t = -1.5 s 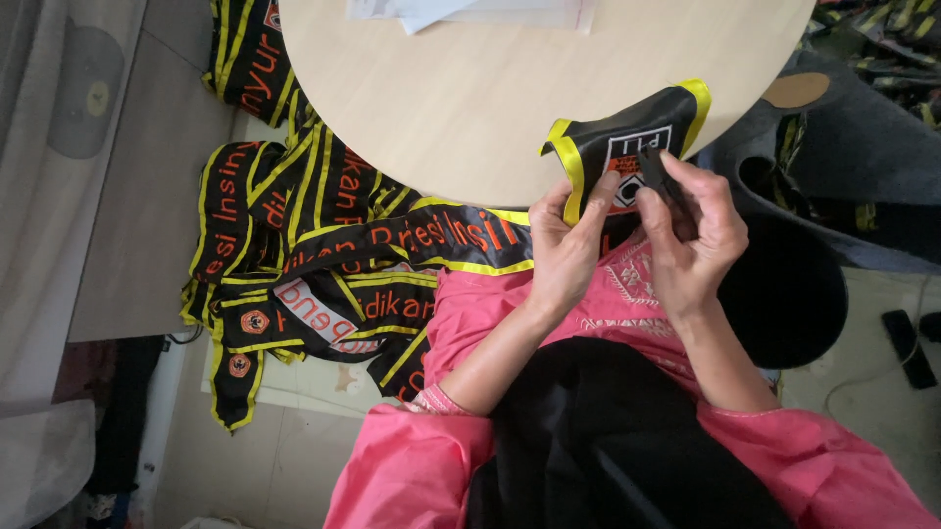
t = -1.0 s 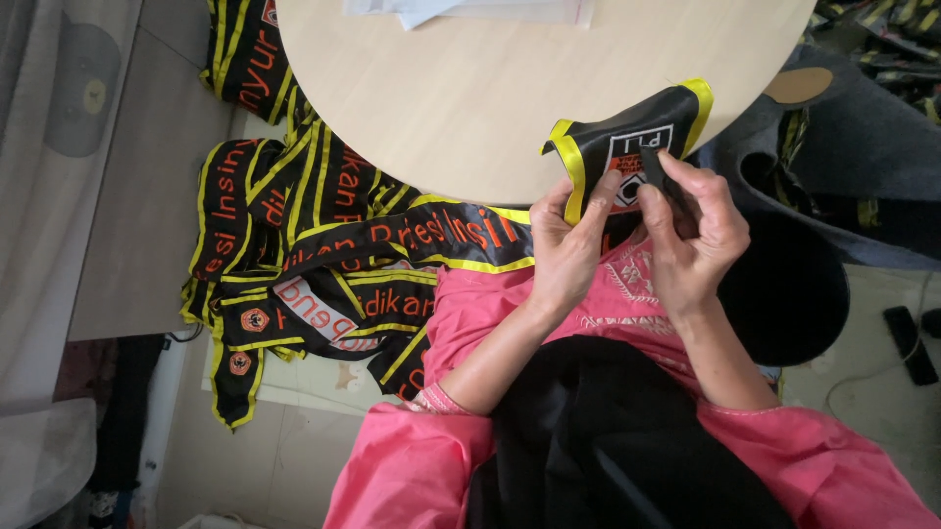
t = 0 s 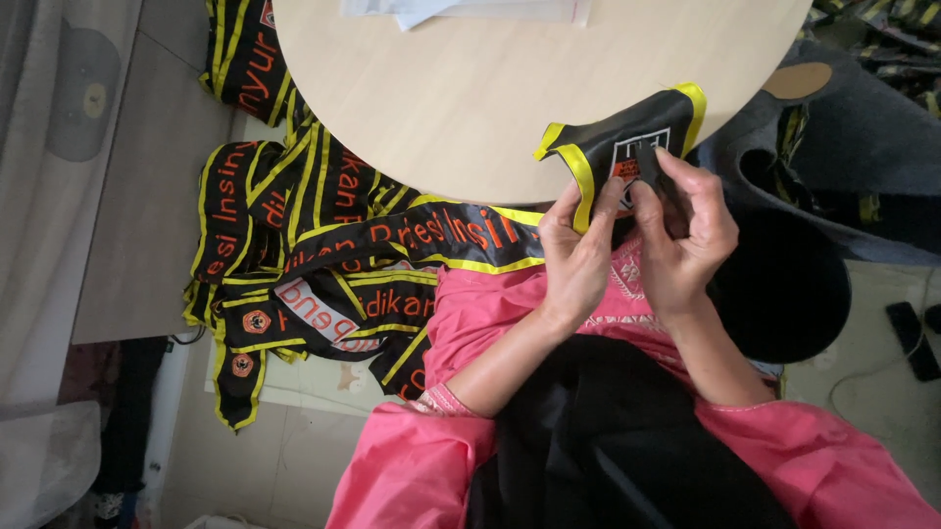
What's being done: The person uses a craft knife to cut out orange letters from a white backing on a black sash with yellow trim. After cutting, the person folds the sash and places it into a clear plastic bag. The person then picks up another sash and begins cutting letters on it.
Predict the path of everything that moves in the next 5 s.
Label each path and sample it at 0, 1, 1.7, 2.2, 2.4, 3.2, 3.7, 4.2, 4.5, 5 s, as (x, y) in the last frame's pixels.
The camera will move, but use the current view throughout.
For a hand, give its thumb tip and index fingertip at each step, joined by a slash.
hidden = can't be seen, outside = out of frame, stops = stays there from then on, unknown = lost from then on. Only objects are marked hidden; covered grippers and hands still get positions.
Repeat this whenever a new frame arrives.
small black thread snips: (656, 176) (657, 177) (784, 69) (660, 191) (663, 193) (668, 198) (668, 198) (681, 198) (668, 200) (665, 203)
left hand: (623, 182)/(615, 153) (625, 184)/(619, 163) (585, 142)/(604, 147) (611, 141)/(605, 136) (627, 178)/(609, 141) (619, 185)/(604, 142) (624, 186)/(611, 143) (621, 179)/(613, 150) stops
right hand: (636, 182)/(660, 153) (637, 184)/(660, 155) (746, 105)/(759, 100) (640, 203)/(662, 168) (645, 201)/(668, 167) (641, 206)/(665, 172) (643, 202)/(664, 170) (660, 205)/(674, 177) (649, 210)/(664, 178) (649, 210)/(661, 180)

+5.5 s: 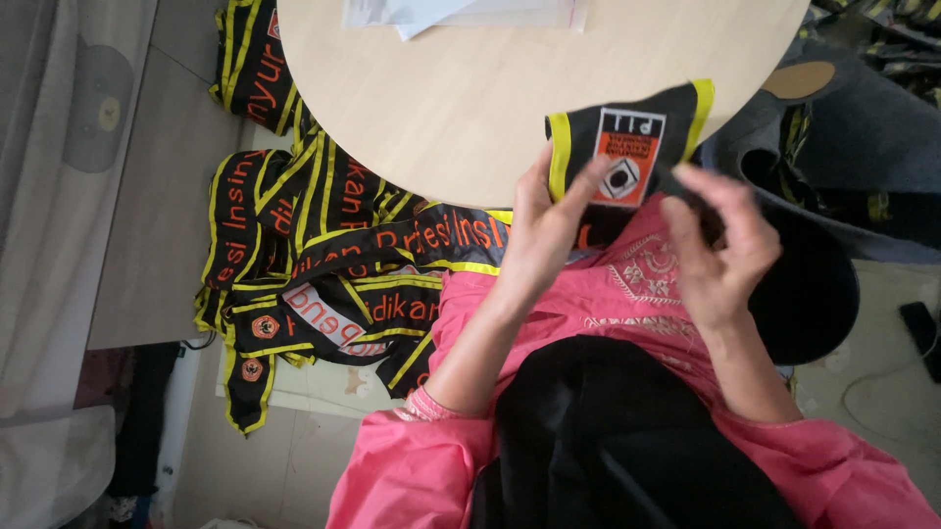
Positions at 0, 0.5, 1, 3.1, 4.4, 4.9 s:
black sash with yellow trim and orange lettering: (470, 237) (514, 232) (573, 122) (585, 79) (595, 65) (590, 12)
small black thread snips: (688, 194) (708, 68) (874, 29) hidden hidden hidden
left hand: (614, 160)/(610, 133) (611, 183)/(609, 151) (542, 97)/(528, 104) (513, 61)/(501, 59) (439, 147)/(428, 142) (343, 20)/(343, 17)
right hand: (663, 198)/(677, 169) (717, 93)/(717, 52) outside/(864, 1) outside outside (486, 73)/(478, 50)

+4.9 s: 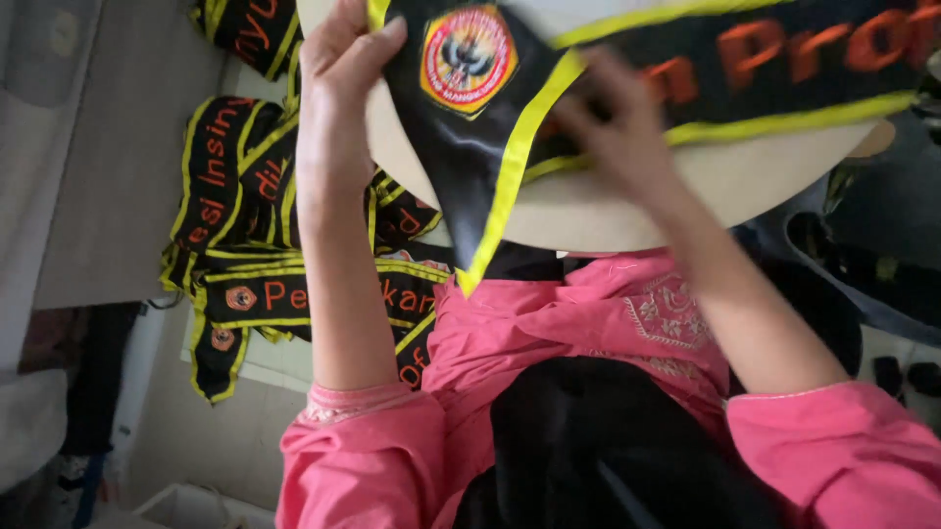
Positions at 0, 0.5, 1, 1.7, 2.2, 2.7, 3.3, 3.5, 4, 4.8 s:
black sash with yellow trim and orange lettering: (706, 71) (652, 156) (629, 161) (548, 88) (595, 114) (627, 57) (603, 96) (607, 116) (625, 127) (638, 131)
small black thread snips: hidden (837, 33) (773, 103) (725, 135) (711, 156) (867, 126) (880, 178) (858, 187) (864, 135) (848, 158)
left hand: (402, 28)/(402, 24) (641, 128)/(624, 53) (627, 111)/(625, 101) (339, 48)/(339, 63) (578, 121)/(614, 70) (455, 128)/(496, 47) (358, 112)/(379, 89) (344, 162)/(380, 103) (601, 174)/(619, 122) (762, 124)/(762, 126)
right hand: (550, 101)/(546, 72) (777, 21)/(780, 55) (720, 164)/(717, 123) (744, 118)/(764, 133) (725, 121)/(746, 114) (904, 102)/(918, 58) (882, 154)/(910, 161) (842, 194)/(862, 167) (860, 158)/(830, 150) (827, 164)/(838, 132)

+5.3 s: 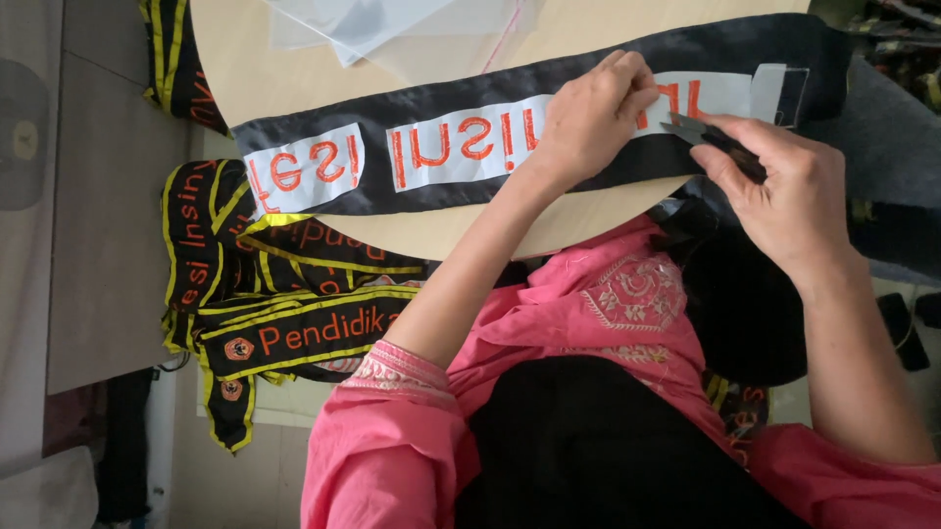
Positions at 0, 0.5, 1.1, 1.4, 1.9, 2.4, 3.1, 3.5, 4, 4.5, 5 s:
black sash with yellow trim and orange lettering: (529, 132) (522, 133) (516, 143) (516, 143) (521, 145) (511, 145) (510, 148) (508, 148) (504, 149) (536, 153) (528, 168)
small black thread snips: (716, 140) (701, 122) (691, 136) (748, 102) (740, 74) (636, 154) (627, 145) (627, 144) (619, 134) (744, 87) (657, 147)
left hand: (651, 87)/(638, 95) (652, 98)/(647, 104) (657, 100)/(652, 107) (658, 76)/(656, 86) (633, 158)/(636, 139) (570, 128)/(577, 123) (579, 121)/(582, 125) (571, 114)/(576, 126) (581, 120)/(581, 124) (652, 201)/(677, 181) (592, 126)/(599, 133)
right hand: (696, 154)/(702, 119) (689, 131)/(706, 103) (673, 147)/(680, 124) (729, 110)/(745, 81) (713, 88)/(720, 52) (628, 167)/(644, 142) (617, 153)/(635, 133) (619, 146)/(631, 134) (603, 135)/(614, 129) (724, 95)/(731, 71) (646, 156)/(660, 131)

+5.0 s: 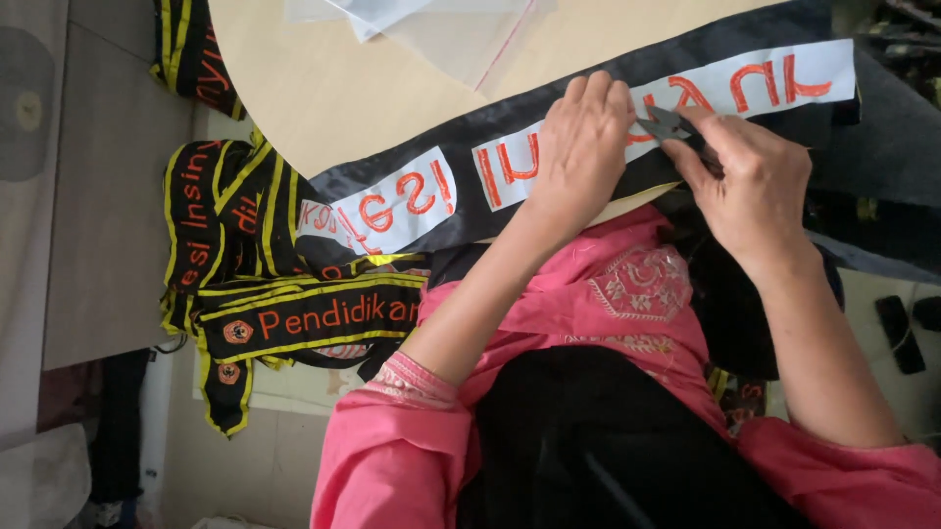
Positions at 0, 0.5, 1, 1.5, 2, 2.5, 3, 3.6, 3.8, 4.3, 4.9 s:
black sash with yellow trim and orange lettering: (544, 150) (543, 156) (540, 156) (557, 155) (588, 157) (592, 157) (583, 158) (612, 149) (618, 149) (584, 171) (585, 115)
small black thread snips: (676, 129) (674, 123) (678, 132) (707, 82) (676, 137) (636, 172) (627, 178) (760, 146) (714, 158) (745, 84) (822, 34)
left hand: (611, 109)/(618, 115) (628, 105)/(623, 123) (626, 94)/(624, 103) (712, 127)/(711, 138) (592, 162)/(585, 160) (577, 150)/(577, 165) (579, 146)/(575, 154) (641, 148)/(641, 141) (668, 193)/(657, 136) (517, 219)/(499, 188) (575, 88)/(606, 69)
right hand: (665, 139)/(681, 113) (658, 127)/(677, 116) (663, 147)/(673, 116) (698, 86)/(703, 70) (666, 149)/(669, 120) (628, 186)/(638, 156) (613, 186)/(611, 162) (742, 159)/(758, 128) (697, 165)/(711, 136) (728, 96)/(755, 65) (791, 26)/outside

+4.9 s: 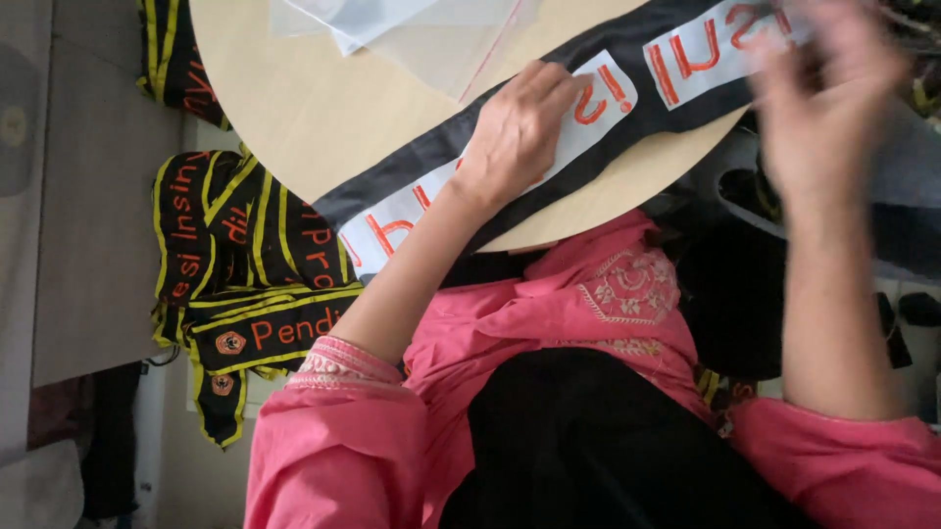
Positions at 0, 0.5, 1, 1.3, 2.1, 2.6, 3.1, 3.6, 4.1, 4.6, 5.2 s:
black sash with yellow trim and orange lettering: (566, 125) (560, 138) (550, 143) (542, 145) (533, 148) (546, 151) (547, 174) (562, 166) (557, 178) (539, 187) (545, 144)
small black thread snips: (794, 44) (673, 106) (643, 130) (644, 124) (632, 133) (686, 92) (610, 85) (613, 107) (633, 144) (657, 144) (673, 113)
left hand: (555, 99)/(585, 80) (607, 119)/(588, 118) (598, 109)/(587, 115) (591, 107)/(582, 117) (589, 103)/(580, 115) (508, 74)/(531, 87) (512, 198)/(514, 168) (540, 117)/(547, 128) (539, 137)/(547, 130) (458, 242)/(461, 229) (572, 188)/(582, 141)
right hand: (764, 37)/(773, 1) (652, 125)/(668, 96) (622, 147)/(635, 124) (627, 138)/(643, 119) (613, 142)/(636, 139) (660, 93)/(687, 96) (623, 99)/(624, 118) (620, 124)/(623, 134) (616, 151)/(632, 152) (638, 152)/(669, 148) (658, 119)/(679, 102)

